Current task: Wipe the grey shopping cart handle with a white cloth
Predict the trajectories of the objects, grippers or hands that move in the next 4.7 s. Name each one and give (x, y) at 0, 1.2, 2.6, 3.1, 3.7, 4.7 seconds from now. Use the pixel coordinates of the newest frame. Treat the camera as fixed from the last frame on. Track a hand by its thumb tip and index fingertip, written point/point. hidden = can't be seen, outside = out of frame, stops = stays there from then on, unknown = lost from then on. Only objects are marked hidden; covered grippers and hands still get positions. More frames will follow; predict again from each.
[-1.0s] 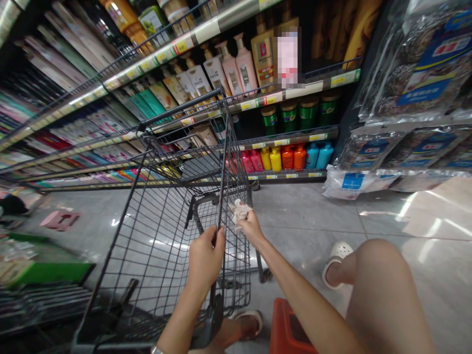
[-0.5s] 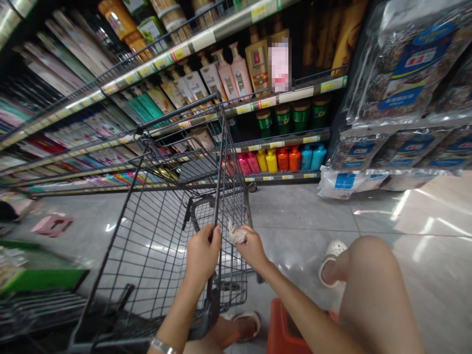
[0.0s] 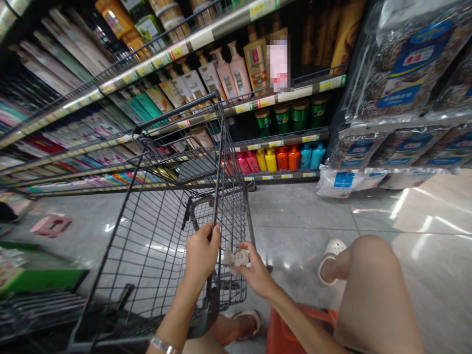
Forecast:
white cloth: (237, 258) (233, 210) (234, 242) (238, 216) (235, 252) (234, 221)
right hand: (237, 271)/(235, 250) (235, 209)/(230, 209) (233, 240)/(231, 238) (237, 212)/(238, 207) (243, 264)/(229, 241) (239, 223)/(234, 220)

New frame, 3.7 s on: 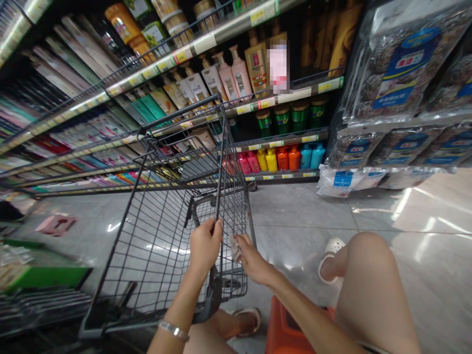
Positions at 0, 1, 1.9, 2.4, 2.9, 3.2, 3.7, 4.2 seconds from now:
grey wire shopping cart: (182, 220) (181, 222) (175, 228) (170, 229) (167, 232) (167, 235) (171, 229) (175, 218)
white cloth: (235, 247) (235, 217) (226, 230) (232, 187) (229, 202) (225, 232) (238, 233) (234, 185)
left hand: (221, 220)/(219, 236) (220, 222)/(221, 234) (217, 250)/(219, 261) (218, 249)/(222, 260) (217, 248)/(220, 263) (212, 245)/(217, 264) (219, 203)/(219, 215) (220, 207)/(218, 216)
right hand: (243, 258)/(229, 236) (240, 220)/(235, 216) (230, 235)/(221, 227) (236, 189)/(231, 184) (231, 206)/(223, 200) (227, 240)/(216, 234) (238, 239)/(232, 233) (237, 188)/(232, 180)

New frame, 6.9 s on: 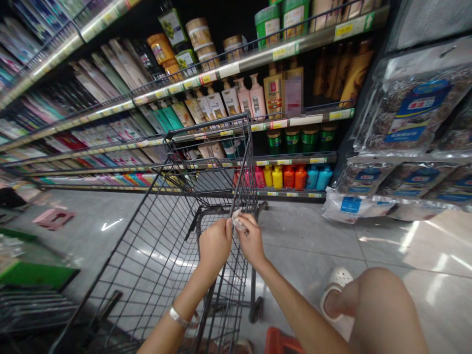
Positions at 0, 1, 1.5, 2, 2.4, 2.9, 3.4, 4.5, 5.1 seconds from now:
grey wire shopping cart: (184, 231) (187, 230) (188, 227) (189, 226) (188, 229) (189, 229) (189, 228) (176, 238) (174, 238)
white cloth: (238, 220) (241, 220) (248, 200) (245, 230) (254, 211) (244, 229) (243, 236) (245, 211) (227, 211)
left hand: (228, 221)/(227, 231) (230, 225)/(228, 234) (231, 224)/(229, 235) (231, 222)/(229, 233) (232, 222)/(229, 232) (232, 221)/(230, 231) (232, 226)/(232, 226) (212, 241)/(213, 237) (224, 222)/(227, 227)
right hand: (239, 227)/(231, 218) (241, 223)/(236, 218) (246, 202)/(241, 197) (246, 238)/(238, 232) (254, 214)/(254, 205) (244, 234)/(238, 227) (245, 245)/(238, 233) (247, 210)/(246, 207) (236, 223)/(221, 213)

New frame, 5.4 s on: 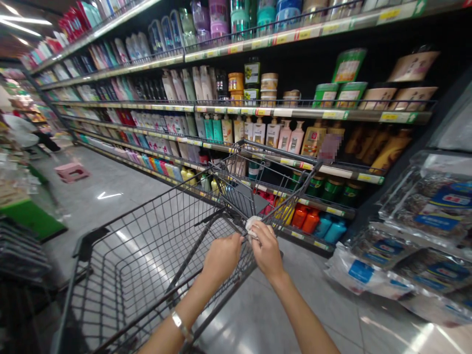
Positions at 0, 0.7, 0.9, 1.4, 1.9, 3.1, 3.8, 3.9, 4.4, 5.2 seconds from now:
grey wire shopping cart: (190, 236) (186, 234) (186, 234) (197, 229) (205, 227) (211, 228) (208, 231) (208, 231) (209, 230) (214, 224)
white cloth: (253, 225) (297, 196) (290, 206) (254, 234) (223, 272) (247, 246) (246, 261) (252, 255) (266, 231) (256, 246)
left hand: (239, 239)/(238, 245) (236, 238)/(234, 250) (238, 236)/(234, 252) (242, 231)/(237, 245) (245, 230)/(238, 245) stops
right hand: (257, 236)/(245, 228) (300, 204)/(291, 195) (291, 208)/(287, 202) (251, 241)/(249, 228) (218, 278)/(216, 259) (241, 255)/(240, 248) (244, 259)/(244, 259) (248, 253)/(249, 253) (263, 225)/(263, 226) (251, 259)/(252, 243)

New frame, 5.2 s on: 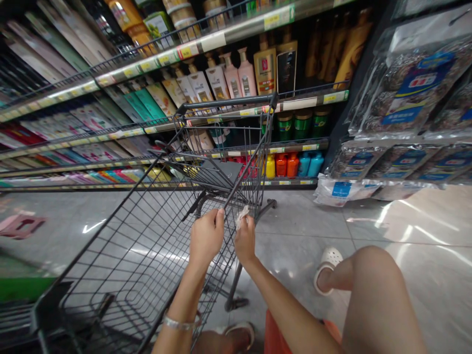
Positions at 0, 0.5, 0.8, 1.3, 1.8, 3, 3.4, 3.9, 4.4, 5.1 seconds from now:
grey wire shopping cart: (177, 222) (174, 227) (172, 232) (181, 235) (193, 231) (198, 231) stops
white cloth: (243, 215) (242, 228) (234, 229) (244, 228) (246, 250) (253, 241) (251, 253) (251, 257) (251, 254) (251, 245)
left hand: (221, 212)/(221, 227) (223, 209)/(222, 226) (228, 210)/(225, 225) (241, 215)/(238, 231) (248, 222)/(244, 240) (250, 226)/(246, 238) (249, 225)/(245, 237) (249, 223)/(244, 235) stops
right hand: (243, 229)/(238, 215) (238, 237)/(233, 232) (234, 238)/(229, 230) (235, 256)/(238, 227) (248, 255)/(242, 248) (251, 254)/(243, 246) (248, 259)/(243, 249) (251, 264)/(248, 251) (250, 254)/(250, 248) (260, 235)/(249, 231)

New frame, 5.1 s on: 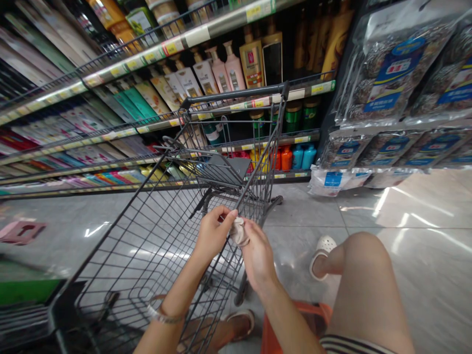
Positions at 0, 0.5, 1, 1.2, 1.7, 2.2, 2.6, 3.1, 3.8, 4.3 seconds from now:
white cloth: (238, 232) (239, 242) (251, 239) (249, 234) (244, 231) (248, 207) (244, 218) (244, 233) (249, 223) (247, 217)
right hand: (246, 223)/(237, 220) (238, 246)/(234, 241) (253, 248)/(251, 241) (250, 241)/(249, 232) (242, 234)/(239, 223) (247, 213)/(246, 203) (244, 220)/(239, 210) (244, 237)/(240, 225) (254, 230)/(248, 218) (247, 217)/(243, 211)

